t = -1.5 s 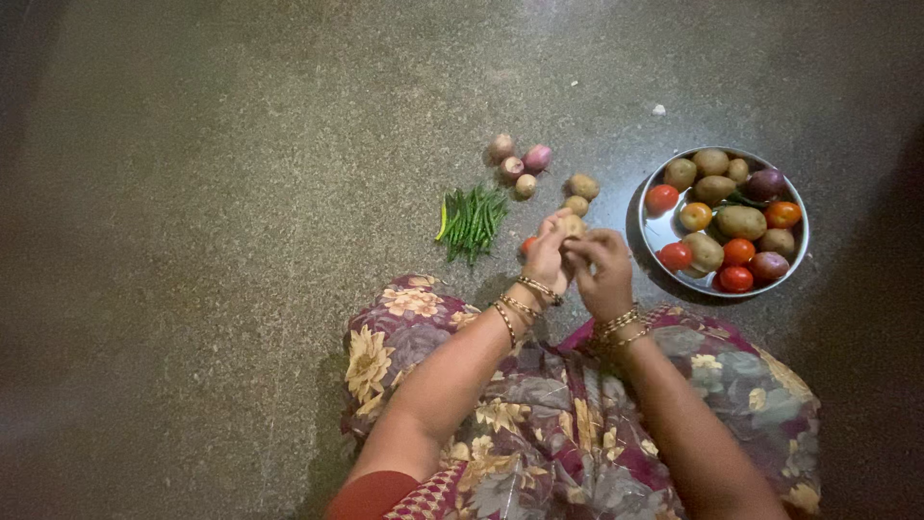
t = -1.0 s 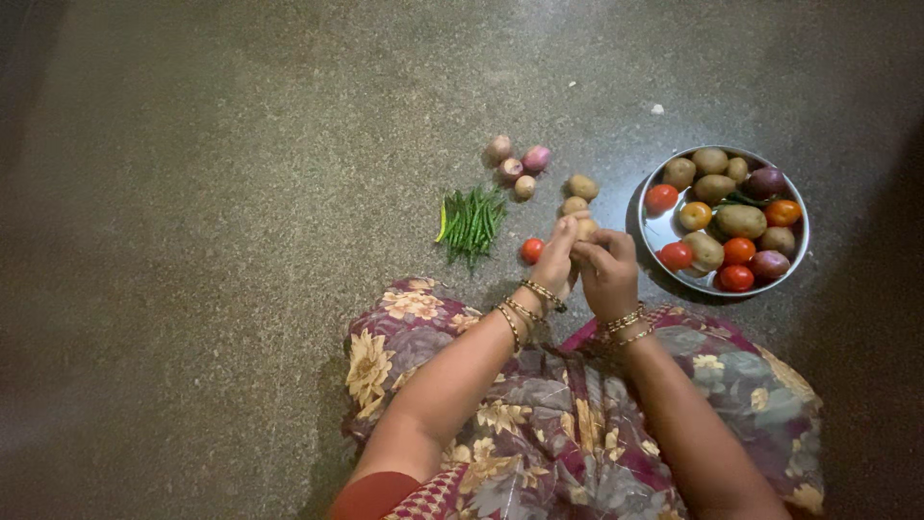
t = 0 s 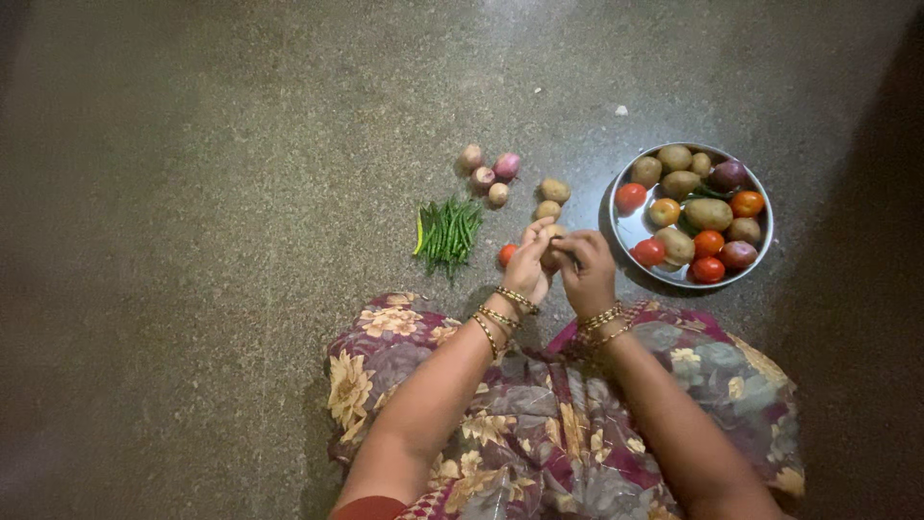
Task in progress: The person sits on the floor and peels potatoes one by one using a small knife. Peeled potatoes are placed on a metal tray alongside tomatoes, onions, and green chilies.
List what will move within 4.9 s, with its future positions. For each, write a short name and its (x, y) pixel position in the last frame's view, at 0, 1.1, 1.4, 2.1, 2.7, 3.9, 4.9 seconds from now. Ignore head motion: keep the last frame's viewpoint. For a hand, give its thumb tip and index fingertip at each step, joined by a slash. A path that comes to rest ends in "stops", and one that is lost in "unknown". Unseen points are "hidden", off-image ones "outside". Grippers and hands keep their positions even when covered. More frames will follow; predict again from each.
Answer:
light brown potato: (552, 241) (570, 258) (557, 256) (553, 247) (570, 258) (566, 258) (539, 240)
small black knife: (556, 248) (580, 232) (562, 236) (560, 242) (579, 234) (571, 237) (547, 249)
left hand: (541, 231)/(548, 220) (568, 248)/(570, 234) (548, 236)/(556, 226) (545, 236)/(553, 224) (570, 256)/(566, 229) (570, 253)/(568, 232) (522, 227)/(531, 218)
right hand: (557, 253)/(558, 243) (586, 234)/(583, 230) (566, 249)/(566, 239) (562, 250)/(562, 241) (586, 235)/(582, 230) (578, 242)/(573, 237) (546, 264)/(545, 256)

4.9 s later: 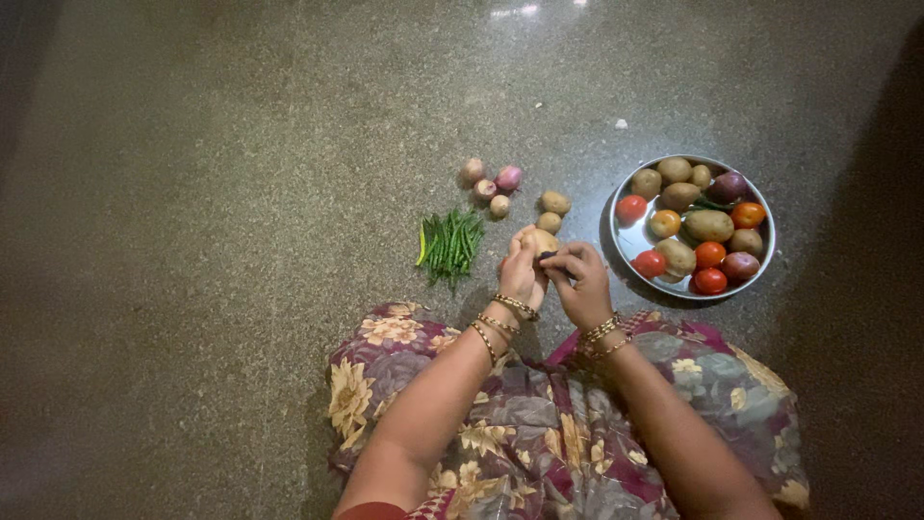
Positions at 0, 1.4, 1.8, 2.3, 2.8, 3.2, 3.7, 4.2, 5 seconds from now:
light brown potato: (541, 247) (556, 266) (549, 251) (553, 251) (570, 267) (556, 260) (546, 244) (566, 268) (547, 247)
small black knife: (549, 256) (559, 244) (547, 258) (551, 261) (578, 241) (567, 243) (549, 259) (573, 245) (551, 260)
left hand: (524, 234)/(533, 226) (547, 245)/(556, 237) (535, 238)/(547, 229) (539, 237)/(549, 229) (570, 258)/(569, 244) (553, 248)/(551, 233) (538, 241)/(542, 226) (569, 259)/(563, 244) (537, 240)/(539, 229)
right hand: (547, 271)/(546, 263) (565, 254)/(565, 242) (549, 267)/(546, 256) (552, 270)/(549, 258) (581, 245)/(580, 239) (573, 250)/(576, 246) (549, 268)/(549, 259) (585, 245)/(581, 244) (551, 269)/(555, 259)

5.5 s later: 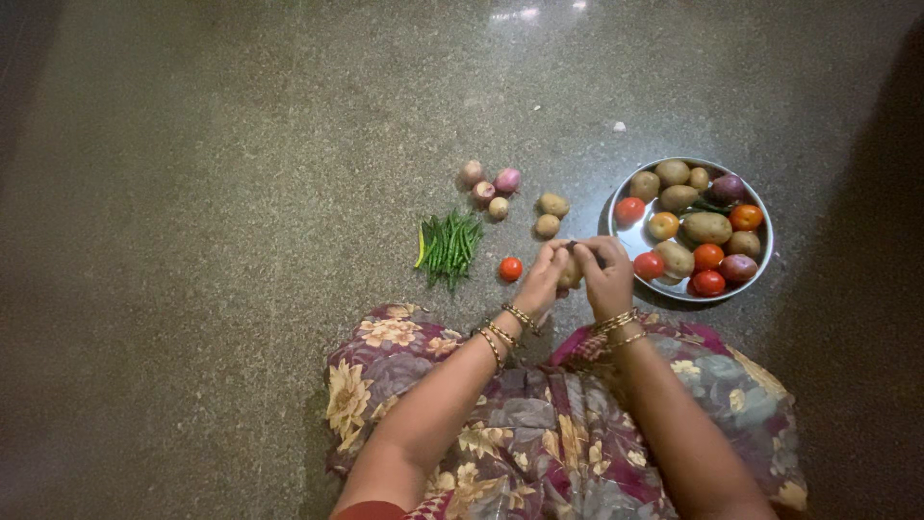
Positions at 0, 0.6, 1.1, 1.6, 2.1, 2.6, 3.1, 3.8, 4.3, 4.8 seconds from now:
light brown potato: (569, 269) (560, 263) (542, 247) (566, 266) (547, 244) (559, 256) (552, 248) (560, 265) (557, 257) (565, 262)
small black knife: (572, 247) (570, 242) (541, 265) (572, 240) (550, 255) (579, 244) (547, 262) (564, 244) (558, 251) (574, 242)
left hand: (561, 249)/(570, 244) (549, 243)/(557, 243) (528, 232)/(541, 228) (564, 252)/(564, 242) (524, 235)/(547, 227) (539, 241)/(556, 229) (529, 236)/(548, 227) (549, 245)/(555, 237) (540, 238)/(560, 233) (555, 246)/(560, 240)
right hand: (579, 248)/(580, 246) (578, 251)/(574, 243) (541, 276)/(539, 266) (582, 245)/(581, 241) (555, 268)/(557, 257) (581, 252)/(582, 243) (548, 272)/(547, 265) (572, 252)/(571, 241) (555, 264)/(554, 254) (585, 247)/(580, 251)

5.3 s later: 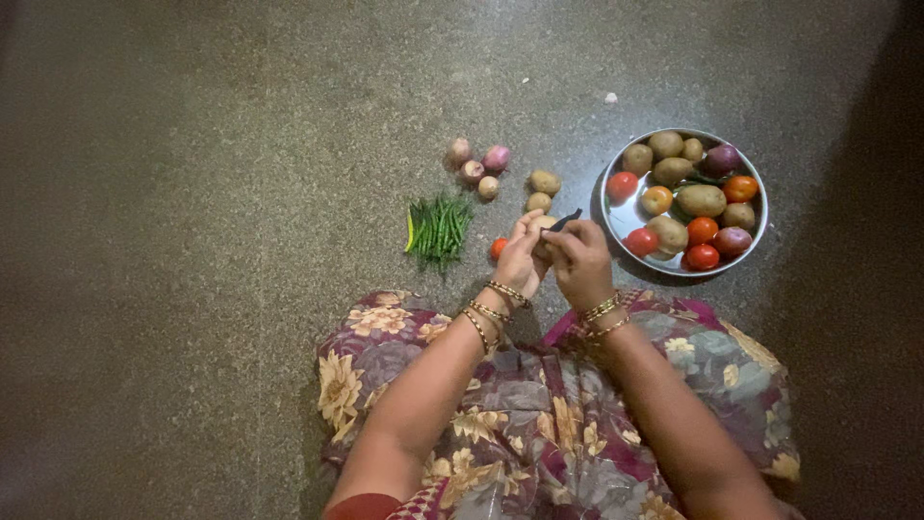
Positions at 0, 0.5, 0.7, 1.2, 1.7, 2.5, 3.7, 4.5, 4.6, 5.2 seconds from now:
light brown potato: (543, 233) (555, 246) (565, 247) (540, 229) (541, 234) (536, 228) (539, 226) (549, 230) (552, 237) (555, 247)
small black knife: (562, 222) (558, 226) (571, 224) (546, 231) (550, 234) (540, 236) (539, 236) (555, 228) stops
left hand: (532, 222)/(541, 211) (543, 227)/(550, 217) (565, 240)/(563, 222) (529, 220)/(532, 208) (528, 217)/(540, 211) (524, 215)/(541, 203) (529, 223)/(535, 204) (532, 217)/(545, 205) (541, 220)/(554, 209) (549, 230)/(555, 221)
right hand: (550, 245)/(549, 234) (562, 239)/(561, 227) (580, 224)/(574, 220) (547, 243)/(546, 232) (554, 243)/(551, 230) (544, 248)/(544, 236) (546, 248)/(546, 238) (565, 236)/(564, 224) stops

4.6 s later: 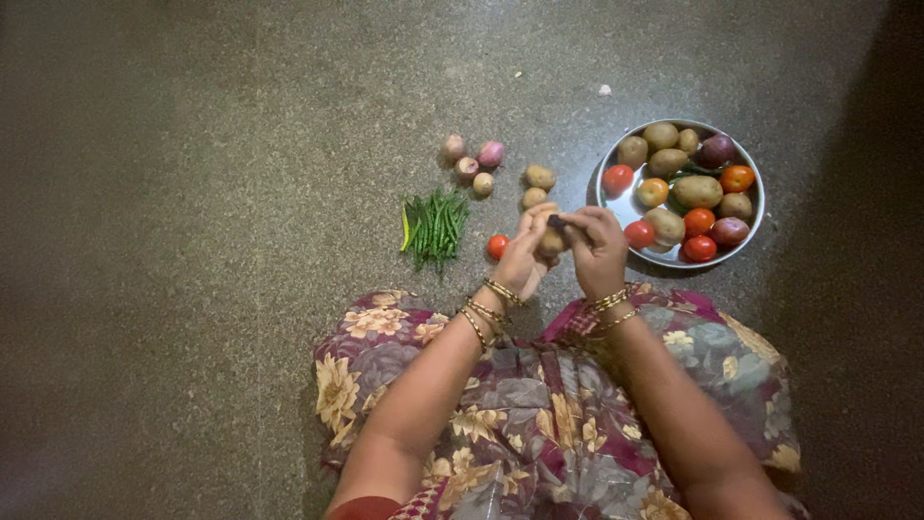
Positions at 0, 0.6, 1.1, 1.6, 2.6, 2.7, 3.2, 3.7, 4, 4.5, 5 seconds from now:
light brown potato: (549, 234) (552, 244) (539, 224) (553, 241) (542, 244) (547, 244) (550, 245) (526, 229) (532, 227) (560, 249) (545, 243)
small black knife: (557, 222) (553, 221) (536, 237) (560, 216) (545, 225) (551, 225) (555, 220) (531, 239) (538, 235) (561, 223) (550, 221)
left hand: (537, 217)/(550, 206) (545, 227)/(552, 218) (517, 211)/(540, 204) (550, 228)/(545, 218) (527, 215)/(541, 215) (529, 220)/(546, 220) (549, 231)/(541, 221) (505, 214)/(521, 208) (518, 212)/(530, 207) (574, 255)/(558, 224) (537, 224)/(537, 213)
right hand: (568, 228)/(565, 217) (563, 230)/(558, 217) (539, 247)/(537, 237) (574, 222)/(568, 219) (552, 237)/(552, 225) (560, 230)/(558, 222) (566, 229)/(563, 221) (533, 256)/(527, 248) (534, 252)/(532, 242) (572, 225)/(565, 223) (556, 236)/(554, 225)

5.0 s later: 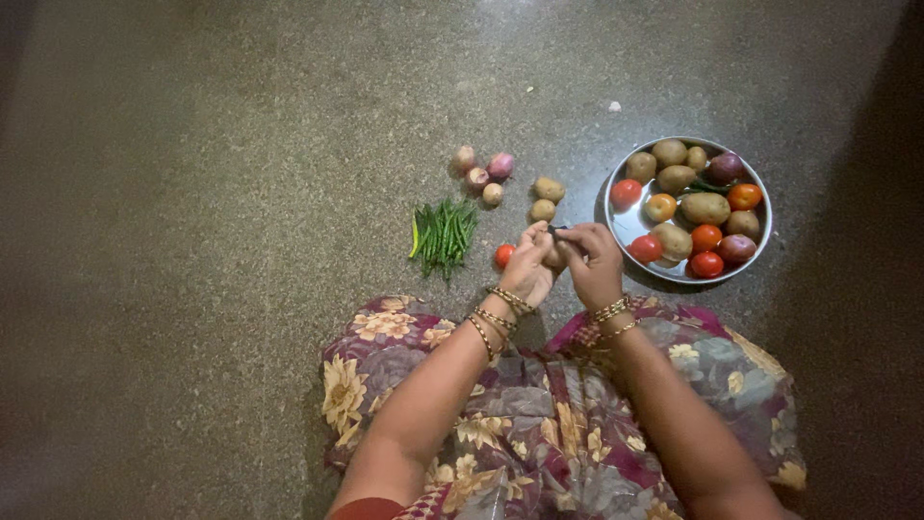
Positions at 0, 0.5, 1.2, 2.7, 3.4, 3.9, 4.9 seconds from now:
light brown potato: (552, 251) (544, 232) (564, 260) (546, 252) (563, 260) (555, 253) (563, 253)
left hand: (544, 233)/(544, 222) (533, 226)/(541, 209) (562, 249)/(566, 235) (535, 230)/(538, 220) (552, 228)/(568, 233) (547, 235)/(550, 229) (571, 255)/(555, 236)
right hand: (563, 245)/(561, 234) (549, 258)/(548, 246) (579, 237)/(574, 230) (559, 247)/(557, 236) (573, 237)/(573, 230) (574, 237)/(571, 227) (581, 233)/(571, 234)

